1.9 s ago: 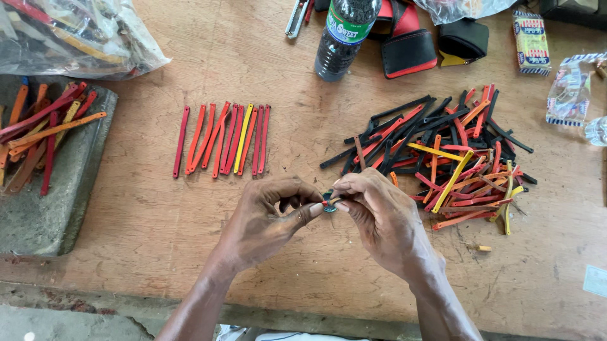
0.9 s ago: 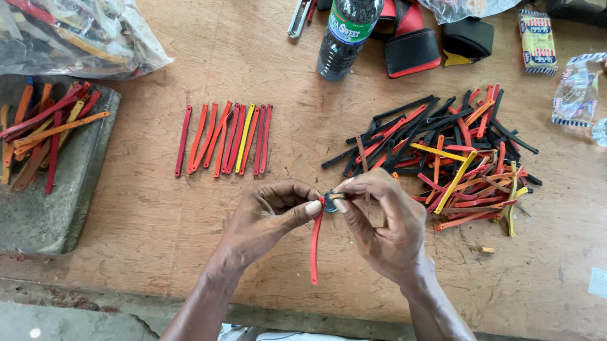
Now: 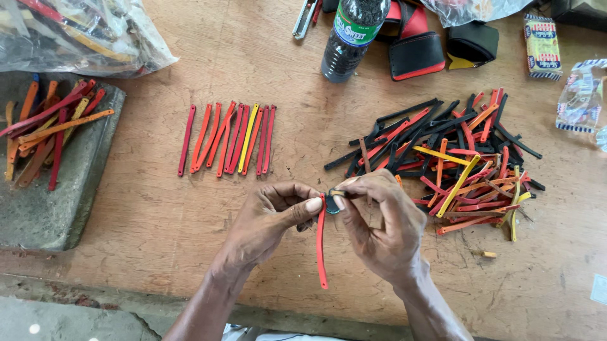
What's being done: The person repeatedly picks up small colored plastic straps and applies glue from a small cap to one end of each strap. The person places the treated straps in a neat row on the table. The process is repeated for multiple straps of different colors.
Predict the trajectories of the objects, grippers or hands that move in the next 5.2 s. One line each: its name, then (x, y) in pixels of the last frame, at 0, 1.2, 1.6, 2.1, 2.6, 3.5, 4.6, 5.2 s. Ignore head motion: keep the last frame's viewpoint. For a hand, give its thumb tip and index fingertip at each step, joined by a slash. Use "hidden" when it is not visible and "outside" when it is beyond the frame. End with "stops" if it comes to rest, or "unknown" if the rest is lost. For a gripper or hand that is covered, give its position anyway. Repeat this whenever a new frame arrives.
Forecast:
red-orange strap: (321, 242) (317, 228) (315, 223) (316, 223) (314, 224) (312, 219) (314, 217) (314, 211)
small folded tan glue applicator: (337, 192) (330, 186) (324, 190) (323, 189) (320, 195) (320, 208) (321, 194) (327, 194)
left hand: (316, 205)/(321, 200) (310, 208)/(309, 193) (308, 207)/(306, 189) (307, 208)/(304, 189) (305, 207)/(303, 189) (303, 211)/(302, 186) (307, 220)/(306, 179) (306, 219)/(305, 188)
right hand: (336, 199)/(352, 186) (334, 193)/(343, 179) (326, 196)/(337, 183) (327, 197)/(337, 185) (322, 201)/(331, 190) (317, 215)/(327, 201) (326, 201)/(336, 189) (330, 201)/(341, 189)

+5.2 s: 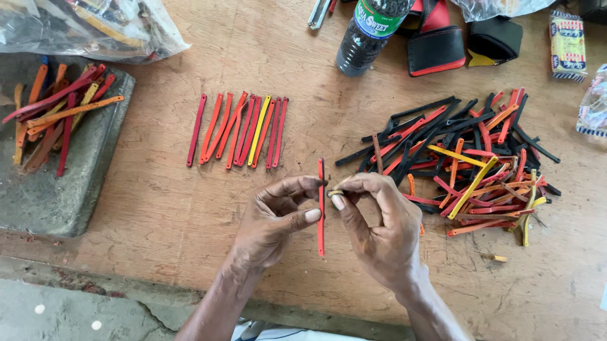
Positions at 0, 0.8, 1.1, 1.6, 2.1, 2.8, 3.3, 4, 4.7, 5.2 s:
red-orange strap: (322, 208) (318, 202) (317, 203) (318, 203) (318, 200) (319, 197) (311, 187) (310, 178) (312, 175) (318, 179)
small folded tan glue applicator: (336, 192) (330, 209) (326, 205) (325, 208) (327, 199) (327, 211) (345, 211) (332, 205) stops
left hand: (313, 217)/(313, 185) (308, 219)/(309, 179) (311, 219)/(311, 178) (310, 218)/(309, 178) (312, 219)/(315, 176) (313, 227)/(313, 172) (311, 214)/(304, 181) (309, 217)/(305, 182) (311, 221)/(310, 182) (316, 223)/(316, 184)
right hand: (338, 200)/(351, 188) (326, 216)/(335, 204) (324, 209)/(333, 199) (324, 214)/(333, 204) (327, 205)/(338, 192) (329, 220)/(339, 206) (346, 217)/(359, 204) (333, 214)/(344, 199) stops

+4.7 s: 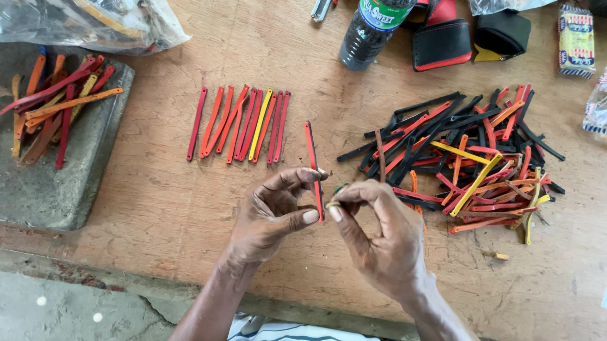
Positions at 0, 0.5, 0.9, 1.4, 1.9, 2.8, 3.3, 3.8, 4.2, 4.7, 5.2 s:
red-orange strap: (314, 170) (320, 174) (319, 173) (322, 176) (315, 166) (286, 197) (287, 203) (301, 218) stops
small folded tan glue applicator: (333, 204) (332, 200) (334, 210) (332, 192) (335, 209) (351, 195) (349, 196) (352, 193) (350, 199) (342, 203) (343, 199)
left hand: (312, 217)/(312, 178) (317, 219)/(318, 179) (316, 217)/(316, 177) (318, 221)/(318, 175) (316, 211)/(310, 162) (293, 235)/(286, 198) (286, 228)/(302, 219) (305, 229)/(307, 221) (322, 222)/(321, 214) (325, 219)/(323, 213) (326, 216)/(325, 210)
right hand: (333, 210)/(345, 197) (336, 208)/(349, 195) (337, 218)/(348, 206) (335, 200)/(346, 187) (337, 215)/(349, 206) (351, 201)/(351, 186) (348, 205)/(350, 189) (358, 202)/(357, 189) (351, 208)/(355, 191) (345, 209)/(353, 186) (346, 206)/(354, 182)

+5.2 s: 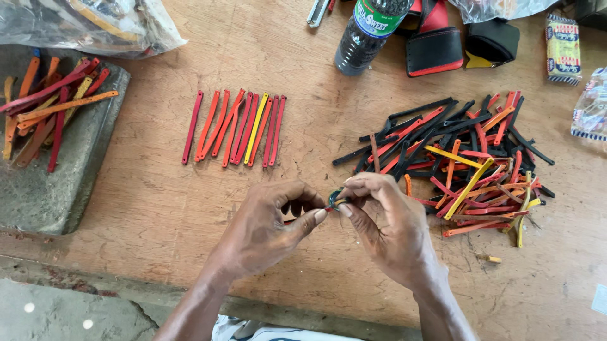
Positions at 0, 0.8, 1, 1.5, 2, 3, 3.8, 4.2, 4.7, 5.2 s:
red-orange strap: (298, 218) (319, 238) (320, 240) (313, 241) (309, 237) (313, 231) (308, 225) (311, 223) stops
small folded tan glue applicator: (340, 201) (340, 195) (341, 192) (334, 200) (335, 203) (325, 217) (325, 181) (324, 189) (325, 202) (321, 213)
left hand: (324, 218)/(323, 211) (319, 210)/(323, 203) (314, 206)/(320, 201) (311, 204)/(319, 199) (312, 201)/(317, 198) (307, 199)/(313, 194) (304, 210)/(305, 191) (305, 208)/(308, 187) (306, 210)/(307, 181) (303, 214)/(306, 180)
right hand: (344, 208)/(352, 184) (342, 204)/(361, 184) (345, 200)/(364, 179) (335, 208)/(352, 192) (335, 209)/(352, 197) (324, 222)/(336, 209) (328, 188)/(340, 174) (326, 195)/(337, 182) (323, 204)/(336, 195) (320, 216)/(332, 202)

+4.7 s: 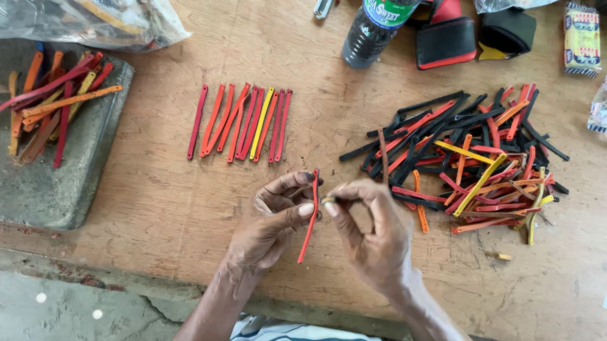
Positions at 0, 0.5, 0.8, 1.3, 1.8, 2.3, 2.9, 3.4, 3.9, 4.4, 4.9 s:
red-orange strap: (313, 217) (314, 217) (315, 219) (315, 213) (317, 205) (316, 201) (314, 194) (315, 193) (312, 182) (311, 182) (306, 178)
small folded tan glue applicator: (328, 199) (324, 210) (325, 198) (325, 210) (328, 208) (329, 196) (320, 199) (326, 192) (325, 225) (325, 216) (321, 228)
left hand: (309, 207)/(310, 178) (306, 212)/(309, 177) (309, 215)/(313, 179) (309, 212)/(308, 170) (309, 215)/(305, 168) (309, 212)/(309, 183) (307, 214)/(303, 175) (309, 224)/(307, 173) (308, 225)/(305, 161) (307, 225)/(303, 162) (308, 221)/(299, 157)
right hand: (326, 201)/(339, 192) (323, 214)/(335, 199) (328, 203)/(340, 190) (326, 217)/(337, 204) (328, 215)/(340, 200) (331, 202)/(345, 188) (324, 205)/(337, 192) (330, 199)/(346, 184) (324, 230)/(337, 217) (328, 224)/(343, 212) (323, 231)/(337, 223)

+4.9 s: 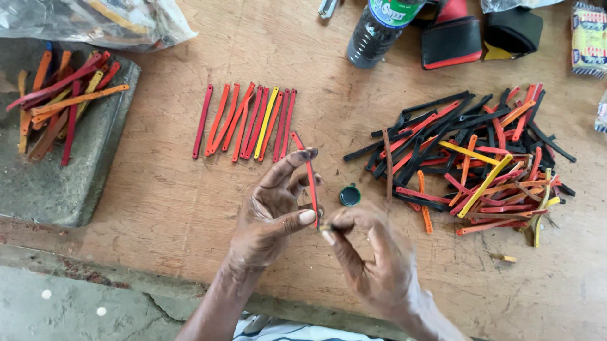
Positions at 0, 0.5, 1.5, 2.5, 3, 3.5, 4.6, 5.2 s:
red-orange strap: (311, 178) (310, 174) (316, 199) (295, 122) stops
small folded tan glue applicator: (326, 227) (330, 220) (326, 212) (347, 197) (347, 183) (305, 184) (274, 187) (248, 186)
left hand: (313, 220)/(304, 156) (314, 215)/(302, 151) (316, 240)/(315, 154) (288, 137)/(308, 90) (291, 186)/(289, 178) (243, 271)/(240, 258) (160, 167)/(155, 143) (110, 162)/(115, 150)
right hand: (328, 230)/(343, 223) (330, 228)/(346, 218) (330, 220)/(342, 205) (348, 204)/(362, 196) (352, 191)/(367, 180) (320, 183)/(323, 160) (284, 196)/(279, 170) (256, 193)/(254, 172)

